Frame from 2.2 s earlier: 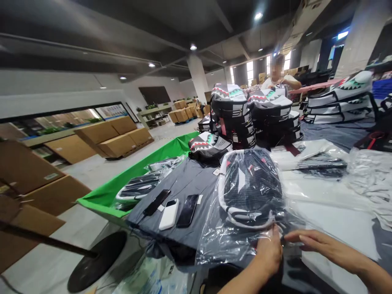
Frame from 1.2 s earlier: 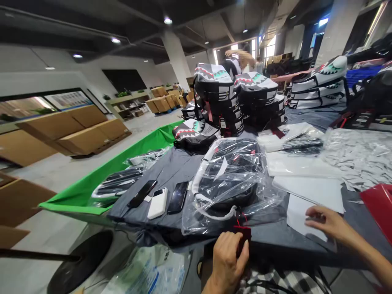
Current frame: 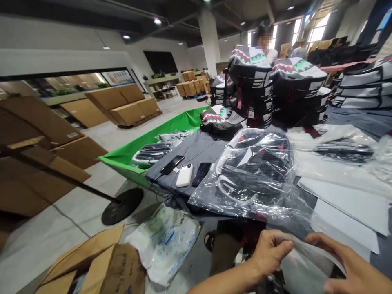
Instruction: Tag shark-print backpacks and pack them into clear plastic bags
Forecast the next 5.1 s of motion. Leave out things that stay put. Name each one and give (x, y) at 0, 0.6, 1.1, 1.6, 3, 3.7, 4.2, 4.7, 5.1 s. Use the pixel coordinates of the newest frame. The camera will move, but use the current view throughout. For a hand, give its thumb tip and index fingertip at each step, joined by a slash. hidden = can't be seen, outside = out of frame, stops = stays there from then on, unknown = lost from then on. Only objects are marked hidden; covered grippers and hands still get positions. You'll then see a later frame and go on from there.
red hang tag: (252, 235) (252, 235) (261, 235) (269, 235) (276, 225) (269, 231) stops
small translucent sleeve: (306, 268) (285, 220) (286, 219) (289, 217) (285, 220) (280, 225) (280, 225) (278, 230) (278, 228)
left hand: (297, 243)/(298, 246) (250, 204)/(252, 190) (263, 208)/(261, 204) (267, 207)/(265, 211) (258, 195)/(257, 196) (258, 199)/(255, 202) (257, 196)/(254, 201) (260, 198)/(262, 200) (258, 199)/(260, 198)
right hand: (314, 274)/(302, 244) (274, 191)/(274, 192) (271, 194)/(286, 198) (266, 199)/(273, 202) (262, 188)/(268, 192) (267, 203)/(261, 199) (259, 197)/(261, 197) (262, 200)/(260, 203) (256, 197)/(261, 199)

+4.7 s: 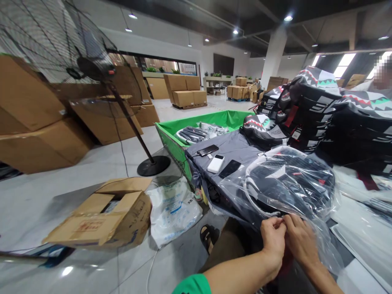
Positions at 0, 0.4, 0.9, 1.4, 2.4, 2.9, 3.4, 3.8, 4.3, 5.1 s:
red hang tag: (288, 255) (288, 254) (290, 265) (288, 266) (284, 268) (286, 271) (289, 267) (292, 263) (290, 264) (285, 259)
small translucent sleeve: (295, 263) (296, 261) (299, 267) (299, 276) (294, 271) (296, 275) (308, 285) (302, 264) (301, 266) (293, 254)
right hand: (287, 223)/(283, 225) (284, 216)/(284, 222) (288, 215)/(286, 217) (312, 237)/(309, 230) unknown

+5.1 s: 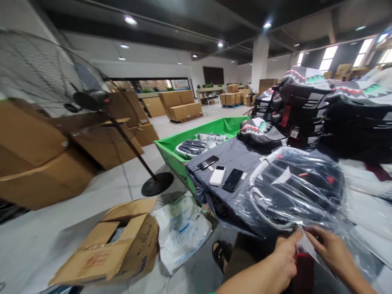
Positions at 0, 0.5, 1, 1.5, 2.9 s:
red hang tag: (304, 273) (312, 289) outside outside hidden
small translucent sleeve: (312, 265) (323, 290) outside outside outside
left hand: (299, 224)/(298, 234) (303, 240)/(302, 246) (308, 277)/(297, 277) (292, 267)/(315, 266) outside
right hand: (303, 231)/(304, 234) (305, 247)/(302, 241) outside outside outside/(362, 281)

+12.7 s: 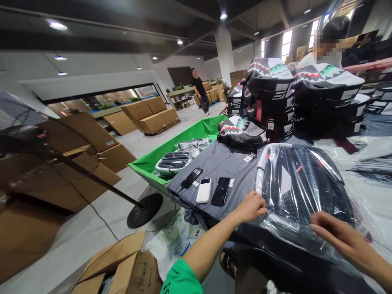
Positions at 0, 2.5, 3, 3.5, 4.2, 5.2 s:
backpack in clear plastic bag: (300, 189) (173, 162) stops
shark-print backpack: (241, 135) (243, 134) (248, 136) (296, 196) (301, 190) (293, 200)
left hand: (266, 211)/(264, 213) (261, 190)/(255, 184) unknown

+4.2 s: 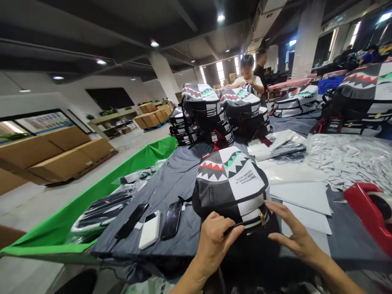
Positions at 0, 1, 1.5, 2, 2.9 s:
shark-print backpack: (232, 186) (229, 196) stops
small translucent sleeve: (300, 196) (300, 196) (301, 195) (288, 256) (262, 260)
left hand: (242, 229)/(233, 235) (306, 260)/(301, 234) (310, 253)/(298, 228) (265, 260)/(272, 269) (252, 272)/(255, 264)
right hand: (273, 228)/(269, 210) (295, 225)/(299, 230) (320, 187)/(323, 191) (280, 286)/(268, 273) (267, 258)/(256, 235)

